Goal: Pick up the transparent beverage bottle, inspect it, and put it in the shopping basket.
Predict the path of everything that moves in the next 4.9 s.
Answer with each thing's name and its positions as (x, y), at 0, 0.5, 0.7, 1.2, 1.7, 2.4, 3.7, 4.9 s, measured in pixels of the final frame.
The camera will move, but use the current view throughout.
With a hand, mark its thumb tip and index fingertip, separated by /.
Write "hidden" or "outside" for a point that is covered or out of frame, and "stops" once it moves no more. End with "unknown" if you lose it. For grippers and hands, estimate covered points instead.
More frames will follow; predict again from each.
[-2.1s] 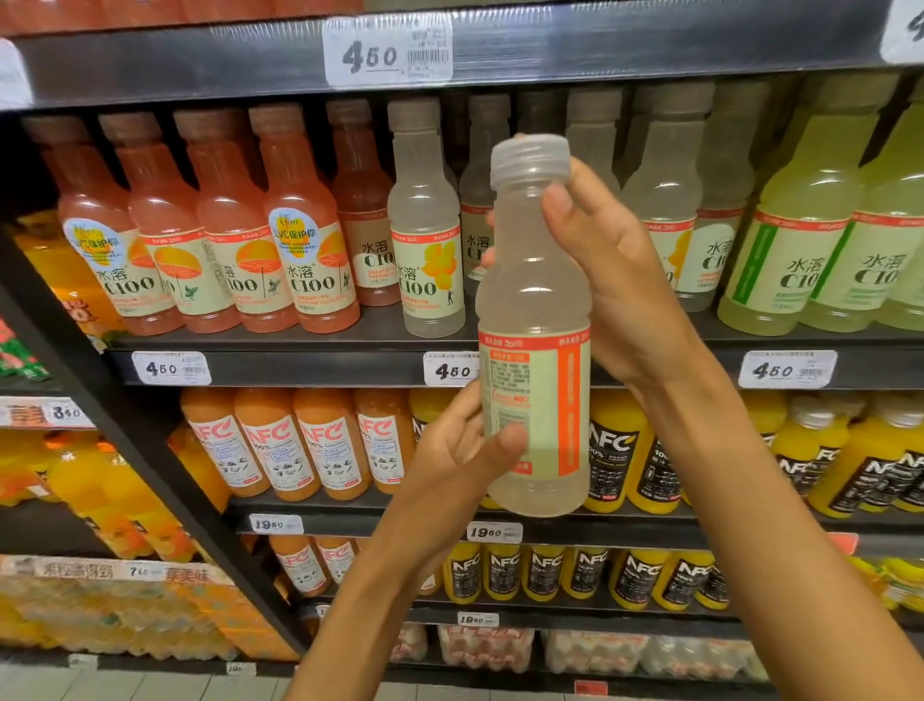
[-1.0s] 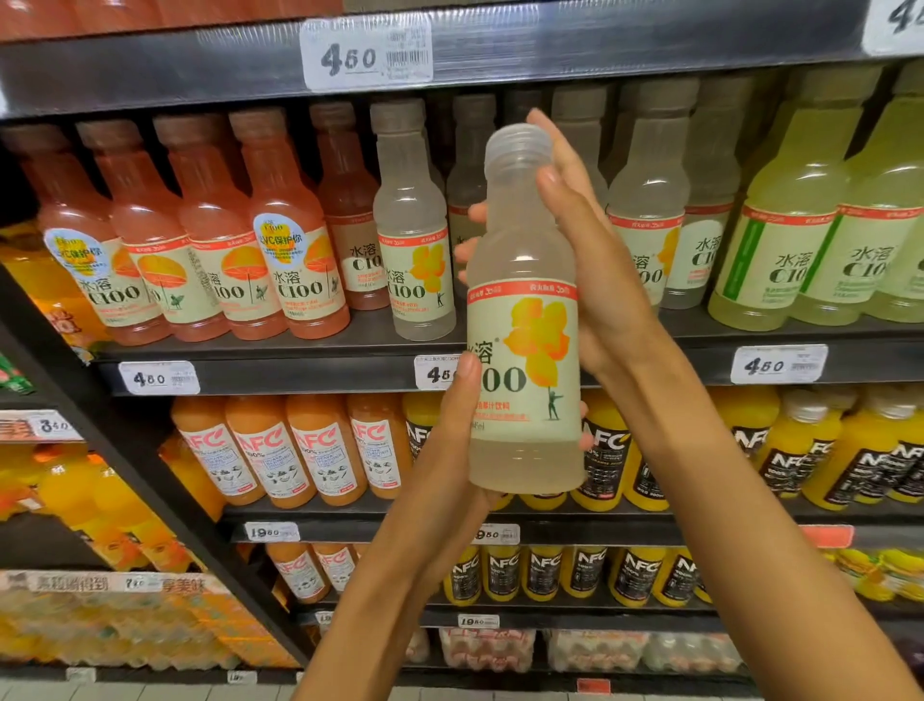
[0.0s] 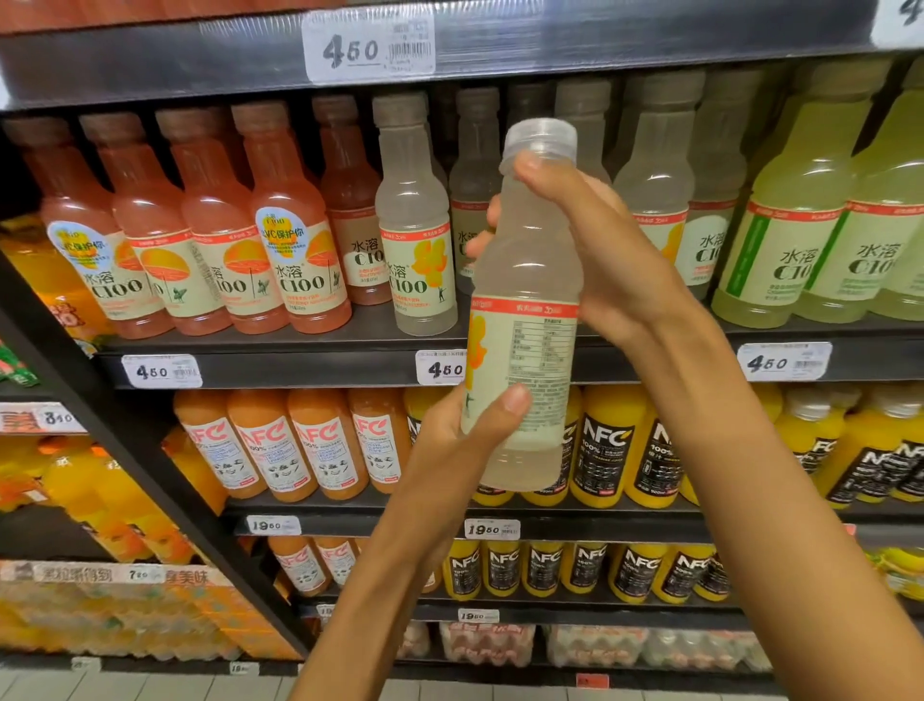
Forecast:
clear C100 lemon drink bottle: (525, 311) (527, 313) (521, 323) (526, 323) (527, 322) (533, 311) (560, 347) (535, 361)
left hand: (532, 397)/(550, 373) (503, 364)/(540, 357) (468, 351)/(556, 367) (474, 356)/(556, 359) (543, 380)/(557, 367) (518, 364)/(552, 372) (551, 426)/(548, 386) (511, 368)/(582, 364)
right hand: (507, 171)/(493, 186) (497, 185)/(495, 190) (504, 183)/(470, 200) (507, 179)/(477, 198) (515, 200)/(493, 228) (509, 194)/(493, 203) (548, 257)/(510, 229) (495, 261)/(470, 285)

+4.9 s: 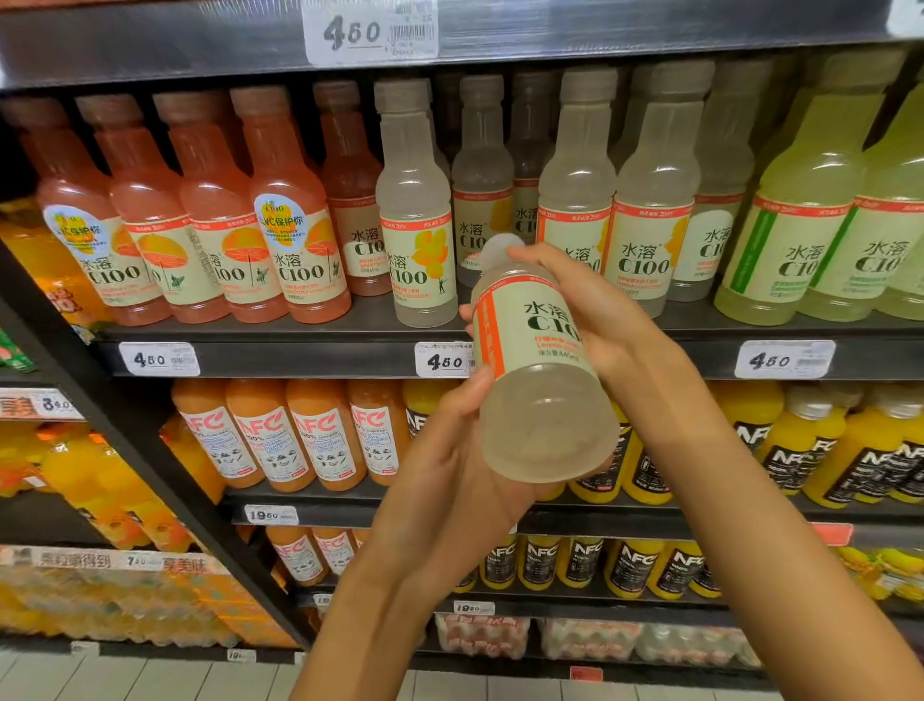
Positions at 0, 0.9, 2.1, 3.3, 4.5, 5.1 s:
clear C100 lemon drink bottle: (534, 354) (532, 333) (520, 250) (499, 227) (488, 221) (488, 221)
clear C100 lemon drink bottle: (576, 199) (576, 199) (576, 199) (576, 199) (587, 209) (606, 275)
left hand: (510, 361)/(582, 358) (550, 426)/(494, 328) (508, 304)/(483, 273) (502, 310)/(458, 266) (538, 318)/(524, 253) (614, 372)/(599, 316)
right hand: (496, 252)/(470, 277) (506, 278)/(501, 209) (530, 167)/(511, 172) (487, 223)/(528, 167) (554, 159)/(614, 107) (641, 99)/(602, 101)

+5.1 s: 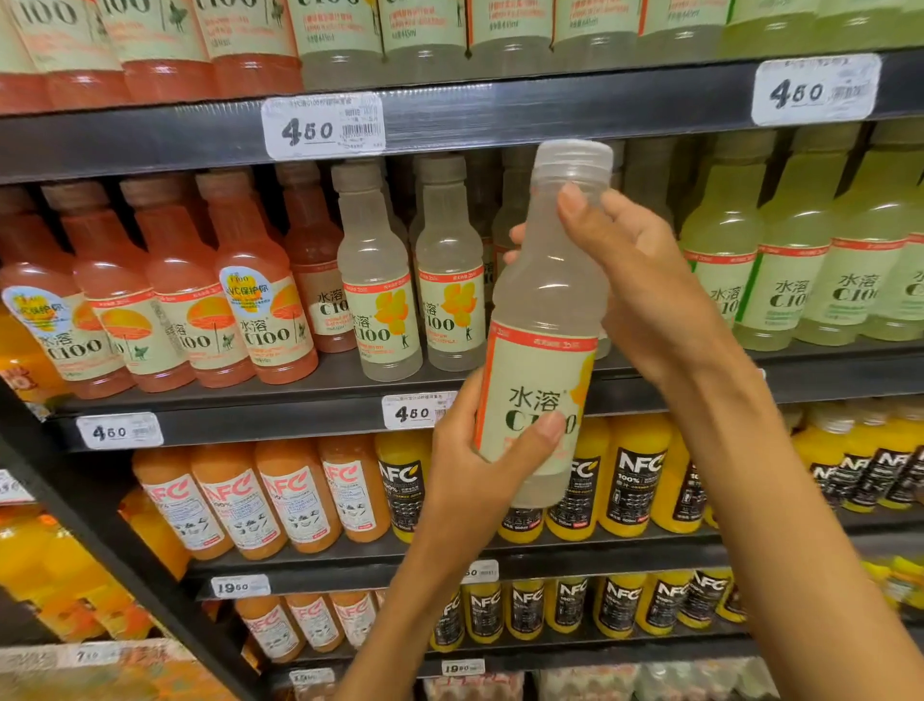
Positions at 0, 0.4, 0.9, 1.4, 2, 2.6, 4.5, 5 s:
clear C100 lemon drink bottle: (546, 332) (524, 378) (527, 381) (512, 392) (630, 582) outside hidden hidden
left hand: (559, 420)/(545, 367) (529, 421)/(536, 402) (485, 400)/(527, 395) (472, 393)/(572, 428) (575, 530)/(627, 596) outside unknown
right hand: (556, 189)/(527, 186) (522, 227)/(497, 249) (537, 214)/(494, 253) (531, 228)/(504, 252) (733, 478)/(740, 498) unknown

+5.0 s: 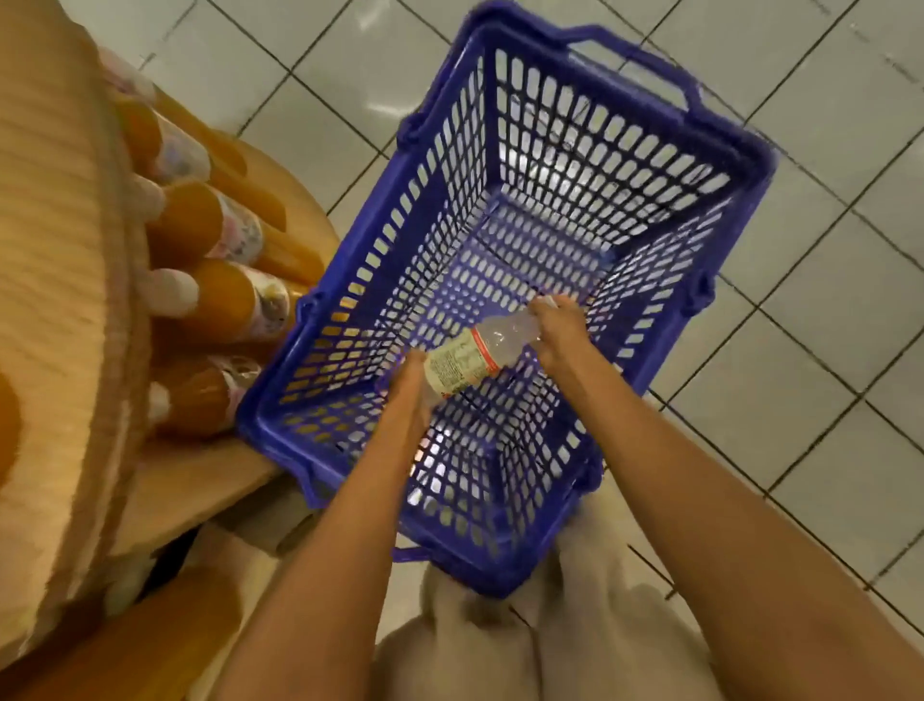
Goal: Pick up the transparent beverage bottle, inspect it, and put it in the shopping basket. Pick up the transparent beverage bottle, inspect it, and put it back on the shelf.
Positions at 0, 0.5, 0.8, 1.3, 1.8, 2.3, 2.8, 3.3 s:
clear C100 lemon drink bottle: (479, 351) (472, 370) (471, 379) (471, 379) hidden hidden hidden hidden
right hand: (527, 311)/(530, 308) (513, 345)/(512, 337) unknown

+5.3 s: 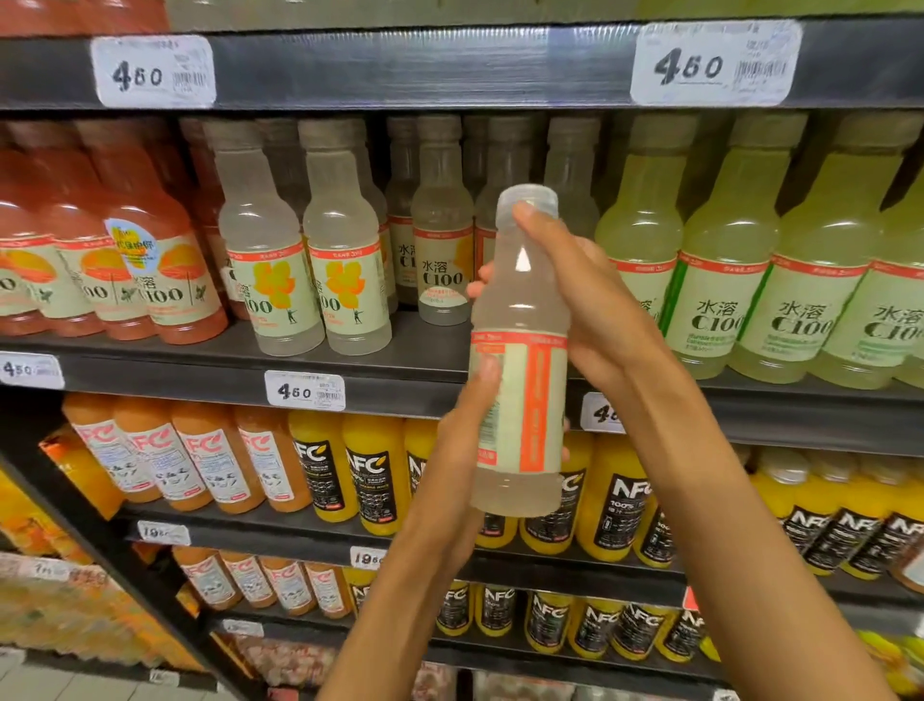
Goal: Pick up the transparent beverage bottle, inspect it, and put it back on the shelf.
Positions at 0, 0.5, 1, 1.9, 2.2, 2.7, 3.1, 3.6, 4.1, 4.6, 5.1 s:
clear C100 lemon drink bottle: (520, 354) (510, 373) (500, 392) (509, 351) (498, 361) (497, 370) (504, 342) (510, 358) (504, 363) (503, 352) (501, 363)

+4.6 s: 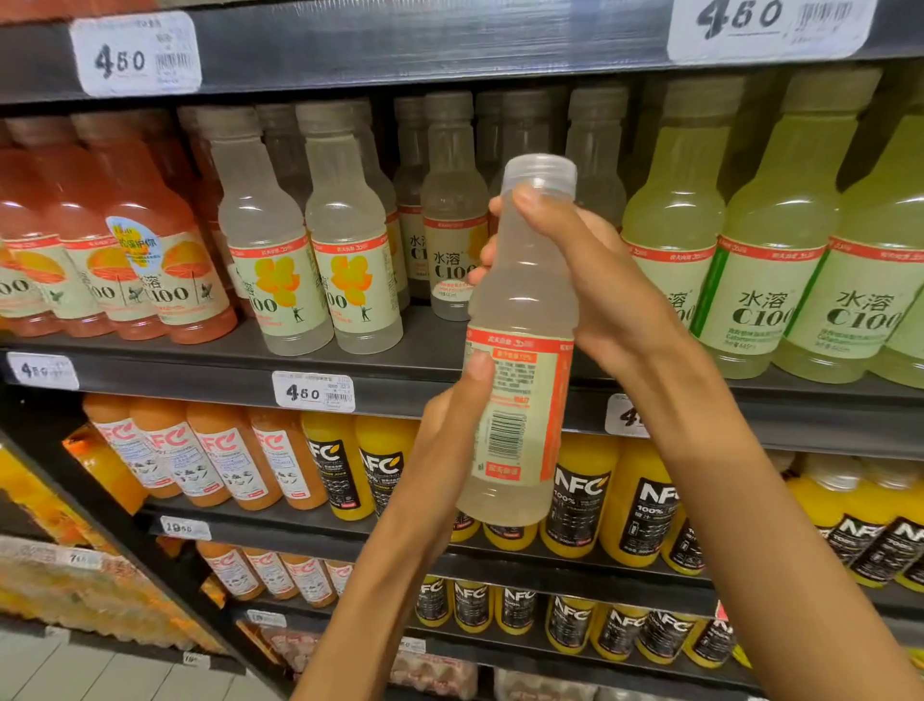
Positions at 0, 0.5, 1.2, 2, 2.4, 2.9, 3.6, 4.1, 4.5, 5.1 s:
clear C100 lemon drink bottle: (521, 347) (516, 359) (525, 359) (513, 287) (529, 297) (533, 324) (528, 325) (528, 327) (513, 329) (514, 349)
left hand: (502, 356)/(549, 372) (519, 377)/(551, 385) (489, 335)/(572, 322) (524, 390)/(499, 318) (519, 384)/(481, 295) (519, 401)/(514, 356) (481, 341)/(542, 347) (478, 345)/(553, 350) (512, 364)/(537, 349) (482, 334)/(560, 306)
right hand: (508, 195)/(482, 211) (489, 198)/(476, 224) (507, 225)/(460, 276) (504, 192)/(507, 161) (498, 284)/(503, 198) (508, 168)/(479, 140) (534, 145)/(492, 163) (522, 131)/(483, 165) (502, 150)/(488, 186) (483, 216)/(459, 258)

